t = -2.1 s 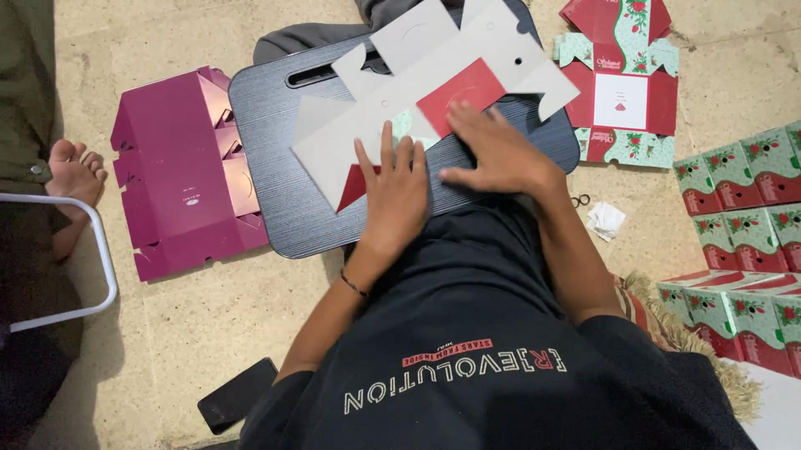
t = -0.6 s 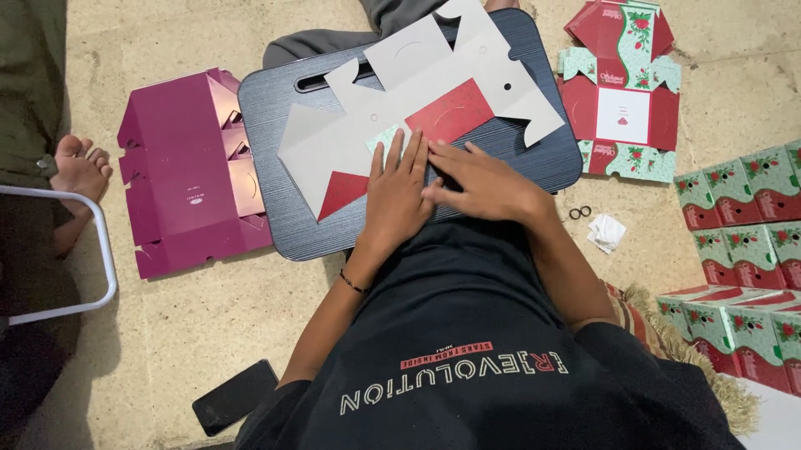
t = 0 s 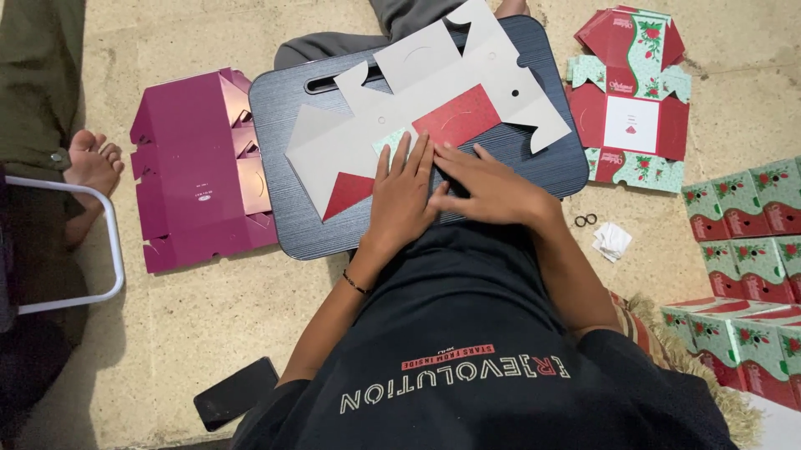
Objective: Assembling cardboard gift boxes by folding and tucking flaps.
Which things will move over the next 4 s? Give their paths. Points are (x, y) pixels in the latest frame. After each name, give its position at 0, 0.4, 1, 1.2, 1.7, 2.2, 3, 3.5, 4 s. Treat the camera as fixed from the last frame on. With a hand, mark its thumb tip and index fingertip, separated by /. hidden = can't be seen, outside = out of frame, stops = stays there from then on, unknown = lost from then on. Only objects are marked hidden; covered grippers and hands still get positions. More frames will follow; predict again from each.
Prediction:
red and mint floral cardboard gift box: (425, 115) (425, 115) (426, 112) (425, 115) (404, 135) stops
left hand: (445, 187)/(431, 142) (445, 186)/(433, 143) (447, 184)/(436, 147) (445, 184)/(435, 149) (413, 171)/(412, 164) (423, 175)/(437, 154) (428, 174)/(440, 152) stops
right hand: (425, 202)/(430, 159) (437, 186)/(447, 146) (558, 160)/(558, 96) (557, 131)/(550, 105) (536, 166)/(521, 129) (481, 125)/(492, 76) (483, 124)/(487, 114) (475, 124)/(492, 137) (485, 116)/(493, 128)

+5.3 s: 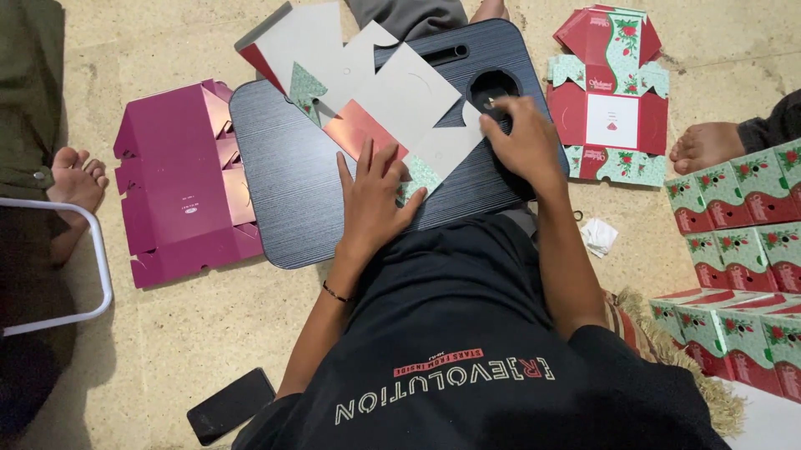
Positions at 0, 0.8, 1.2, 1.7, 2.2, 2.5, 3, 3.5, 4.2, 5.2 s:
red and mint floral cardboard gift box: (370, 106) (382, 97) (385, 99) (386, 100) (387, 100) (386, 101) (397, 99) (399, 103) (398, 105) (400, 123)
left hand: (425, 189)/(406, 179) (409, 195)/(430, 167) (422, 199)/(428, 176) (424, 199)/(428, 177) (425, 199)/(428, 177) (424, 199)/(428, 178) (426, 198)/(417, 194) (425, 212)/(405, 140) (419, 207)/(419, 170) (373, 155)/(382, 135)
right hand: (482, 121)/(496, 106) (440, 182)/(437, 182) (445, 188)/(450, 195) (453, 183)/(467, 198) (449, 187)/(461, 200) (449, 174)/(457, 186) (467, 133)/(476, 128) (420, 187)/(422, 167) (428, 168)/(420, 159) (381, 214)/(383, 162)

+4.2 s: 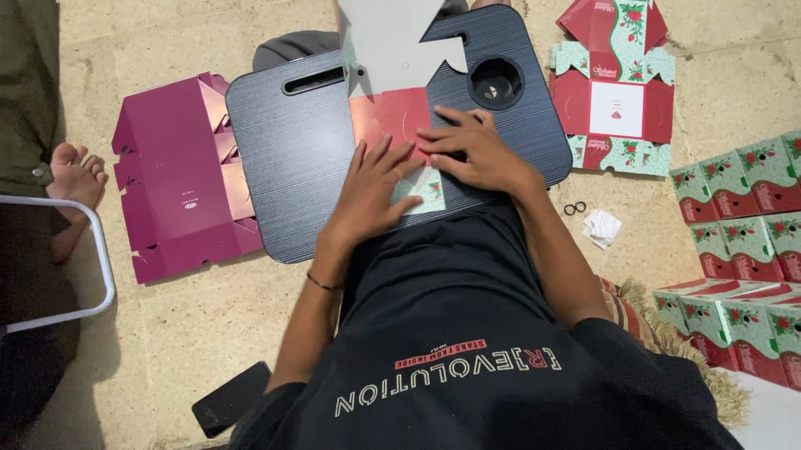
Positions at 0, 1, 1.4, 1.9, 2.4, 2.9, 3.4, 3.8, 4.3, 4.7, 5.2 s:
red and mint floral cardboard gift box: (398, 95) (400, 113) (403, 115) (401, 115) (402, 115) (401, 114) (400, 116) (402, 116) (401, 116) (405, 117) (418, 135)
left hand: (421, 199)/(420, 162) (373, 146)/(382, 126) (383, 192)/(381, 142) (389, 182)/(391, 156) (387, 176)/(389, 153) (386, 175)/(388, 157) (389, 179)/(384, 157) (384, 184)/(380, 161) (364, 188)/(368, 149) (366, 125)/(351, 72) (418, 148)/(421, 90)
right hand: (429, 159)/(421, 150) (382, 207)/(383, 153) (382, 198)/(392, 141) (395, 205)/(401, 150) (394, 198)/(405, 147) (400, 190)/(408, 142) (427, 183)/(421, 136) (472, 155)/(468, 124) (469, 146)/(471, 120) (467, 157)/(468, 116) (444, 130)/(457, 124)

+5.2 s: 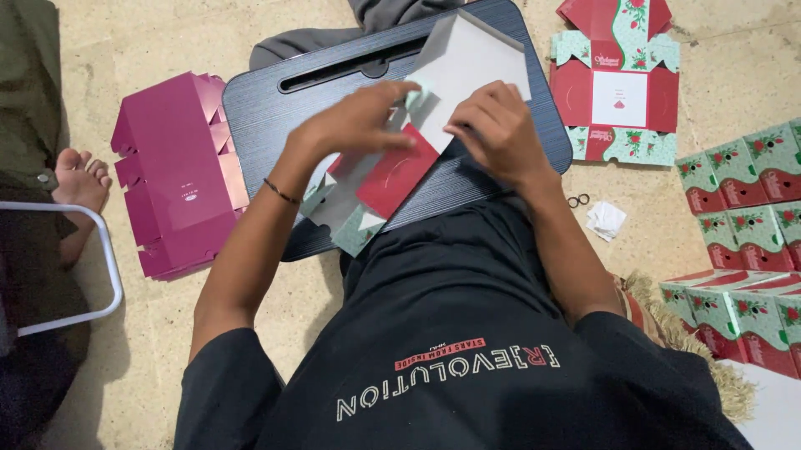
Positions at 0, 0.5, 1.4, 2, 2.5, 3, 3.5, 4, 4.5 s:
left hand: (416, 146)/(418, 86) (429, 154)/(428, 107) (424, 144)/(428, 108) (430, 152)/(434, 112) (433, 156)/(438, 114) (429, 153)/(435, 115) stops
right hand: (442, 126)/(454, 121) (431, 143)/(433, 121) (437, 144)/(432, 115) (450, 127)/(435, 116) (483, 125)/(482, 101) (495, 118)/(503, 66) (456, 152)/(476, 94) (463, 151)/(483, 97) (453, 156)/(467, 99)

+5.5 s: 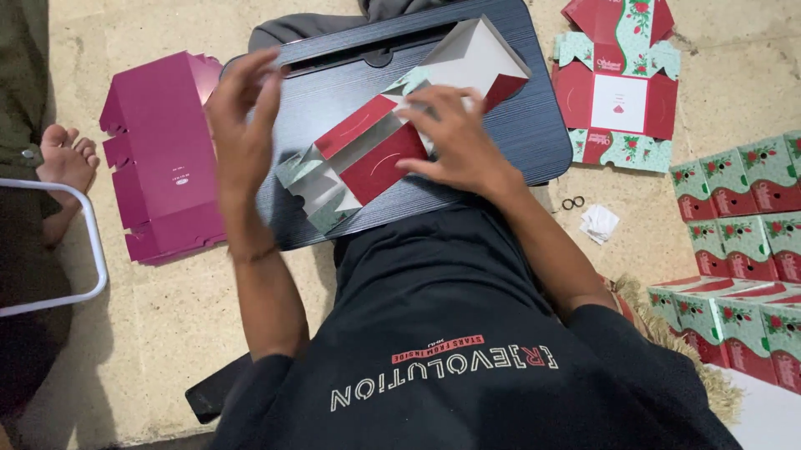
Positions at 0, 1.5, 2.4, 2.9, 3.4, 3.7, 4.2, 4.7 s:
red and mint floral cardboard gift box: (398, 127) (417, 128) (402, 111) (399, 104) (391, 102) (397, 100) (393, 93) (404, 90)
left hand: (285, 89)/(287, 65) (352, 164)/(355, 164) (383, 164)/(383, 161) (383, 161)/(385, 162) (381, 159)/(384, 158) (374, 156)/(378, 157) (374, 149)/(378, 151) (383, 147)/(387, 149)
right hand: (398, 169)/(397, 118) (378, 157)/(381, 159) (423, 137)/(425, 135) (425, 128)/(426, 127) (420, 131)/(426, 129) (435, 116)/(439, 113) (423, 129)/(426, 122) (436, 110)/(438, 109)

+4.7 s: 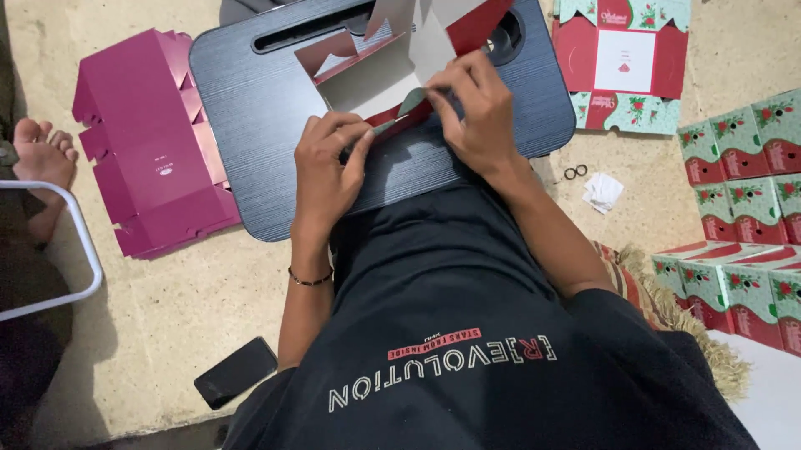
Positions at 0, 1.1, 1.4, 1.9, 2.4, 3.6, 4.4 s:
red and mint floral cardboard gift box: (390, 69) (424, 96) (375, 78) (377, 74) (389, 62) (398, 59) (394, 78)
left hand: (372, 134)/(376, 135) (382, 131)/(407, 99) (351, 108)/(354, 100) (365, 109)/(368, 105) (401, 124)/(403, 122) (394, 109)/(401, 94) (338, 91)/(323, 100)
right hand: (427, 89)/(430, 88) (478, 97)/(451, 92) (464, 58)/(442, 55) (415, 103)/(417, 114) (408, 114)/(410, 116) (414, 103)/(424, 104) (450, 55)/(475, 57)

